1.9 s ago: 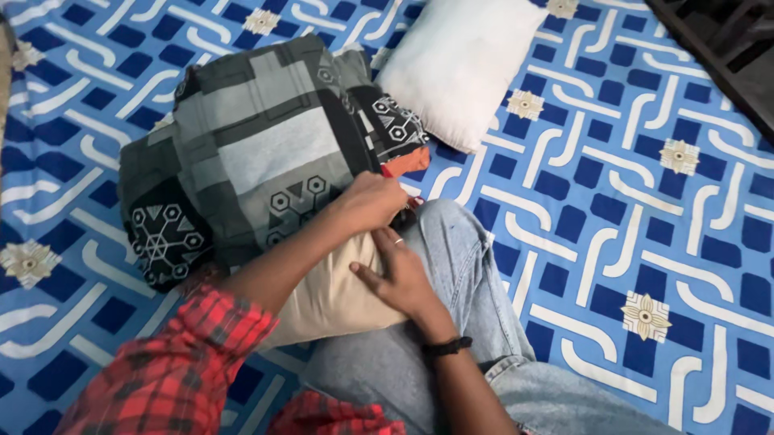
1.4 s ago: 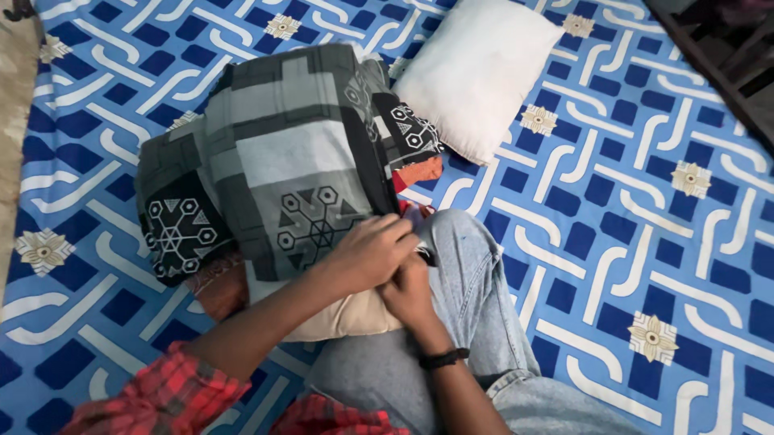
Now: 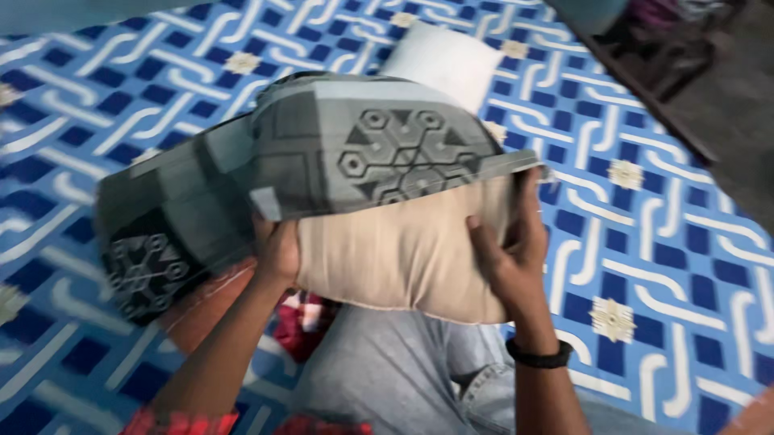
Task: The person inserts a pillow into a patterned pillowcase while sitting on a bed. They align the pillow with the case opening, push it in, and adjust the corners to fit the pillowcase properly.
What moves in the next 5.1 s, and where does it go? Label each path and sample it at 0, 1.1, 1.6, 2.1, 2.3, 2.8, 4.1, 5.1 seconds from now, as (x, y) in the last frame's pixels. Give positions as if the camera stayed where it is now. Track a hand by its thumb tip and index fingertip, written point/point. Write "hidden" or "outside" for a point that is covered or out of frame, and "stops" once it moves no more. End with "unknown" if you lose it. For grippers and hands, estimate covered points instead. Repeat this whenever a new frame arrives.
beige pillow: (399, 254) (500, 295) (410, 279) (367, 272) (414, 268) (409, 271) (415, 282) (412, 288)
grey patterned pillowcase: (381, 145) (516, 195) (400, 119) (360, 149) (357, 146) (351, 153) (368, 155) (380, 165)
left hand: (295, 206)/(289, 184) (446, 203)/(448, 183) (294, 214)/(296, 206) (288, 233)/(290, 230) (288, 224)/(294, 218) (290, 223)/(303, 226) (470, 205)/(472, 207) (364, 264)/(342, 229)
right hand: (472, 220)/(534, 161) (559, 295)/(611, 263) (487, 248)/(533, 207) (424, 253)/(432, 230) (316, 298)/(312, 268) (304, 258)/(302, 233) (459, 260)/(470, 231) (478, 249)/(503, 240)

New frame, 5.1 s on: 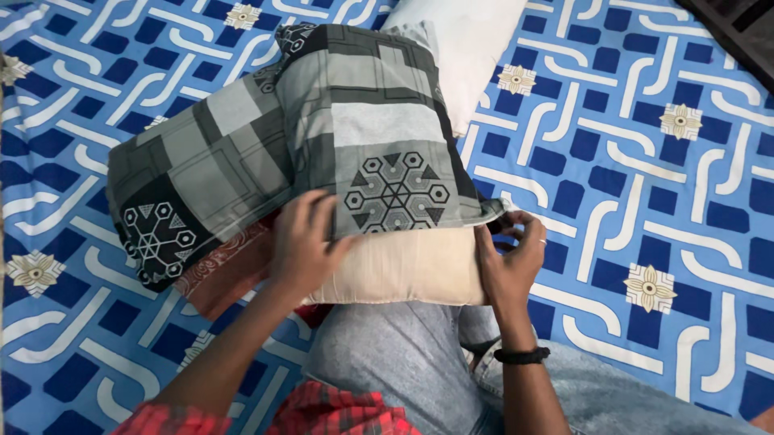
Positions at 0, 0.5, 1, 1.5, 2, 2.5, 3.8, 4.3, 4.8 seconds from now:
beige pillow: (405, 266) (391, 261) (529, 240) (540, 269) (606, 320) (602, 320) (563, 315) (554, 313) (553, 314)
grey patterned pillowcase: (373, 130) (372, 126) (576, 131) (608, 165) (621, 181) (619, 184) (613, 199) (610, 202) (609, 209)
left hand: (354, 239)/(331, 200) (321, 218)/(314, 202) (471, 158)/(478, 150) (506, 195)/(501, 201) (537, 224)/(533, 224) (540, 215)/(535, 214) (573, 287)/(585, 266) (617, 303)/(618, 299) (639, 316)/(630, 309)
right hand: (480, 226)/(510, 217) (447, 233)/(464, 195) (659, 252)/(725, 204) (632, 287)/(645, 278) (509, 264)/(538, 238) (539, 260)/(555, 229) (556, 346)/(580, 351) (564, 330)/(595, 321) (566, 328)/(588, 319)

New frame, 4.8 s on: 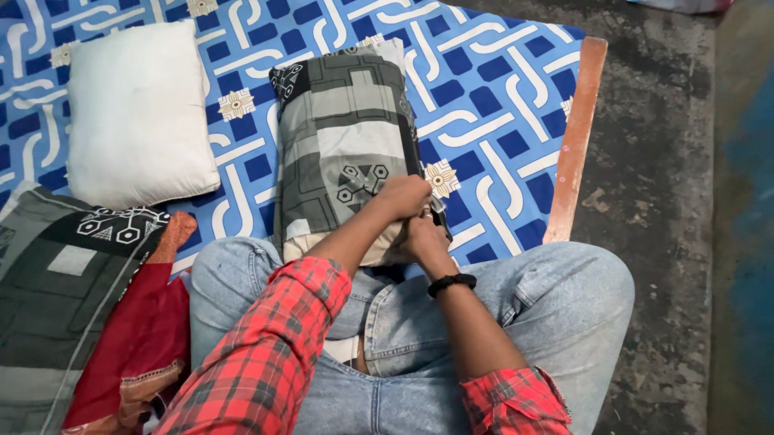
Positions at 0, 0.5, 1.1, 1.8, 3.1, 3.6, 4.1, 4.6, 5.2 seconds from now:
beige pillow: (381, 248) (373, 245) (302, 246) (356, 240) (401, 234) (404, 232) (404, 236) (367, 237) (387, 243)
grey patterned pillowcase: (348, 145) (341, 144) (338, 143) (345, 142) (334, 141) (319, 142) (326, 140) (332, 137) (346, 138)
left hand: (428, 199)/(423, 198) (425, 194)/(422, 193) (427, 192)/(431, 187) (330, 235)/(290, 191) (301, 210)/(301, 213) (290, 215)/(293, 214) (303, 215)/(298, 210) (324, 226)/(309, 207) (395, 211)/(403, 185)
right hand: (394, 250)/(405, 229) (394, 230)/(412, 201) (384, 227)/(384, 212) (388, 239)/(409, 217) (325, 231)/(321, 212) (323, 219)/(335, 216) (316, 247)/(329, 229) (399, 252)/(423, 206) (403, 242)/(409, 209)

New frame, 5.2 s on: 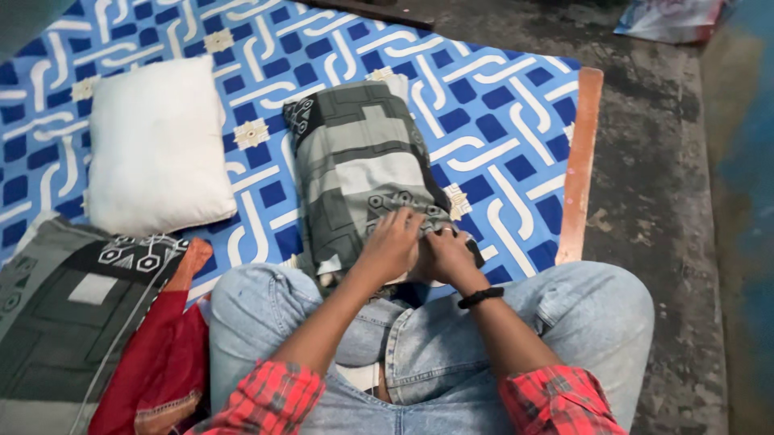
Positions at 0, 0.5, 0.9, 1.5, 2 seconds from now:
beige pillow: (405, 273) (334, 281) (340, 279) (358, 279) hidden
left hand: (415, 241)/(422, 217) (454, 221)/(455, 212) (449, 230)/(452, 221) (471, 226)/(476, 223) (432, 246)/(427, 224)
right hand: (421, 272)/(425, 239) (419, 267)/(418, 230) (412, 265)/(417, 242) (414, 254)/(416, 234) (403, 255)/(403, 235)

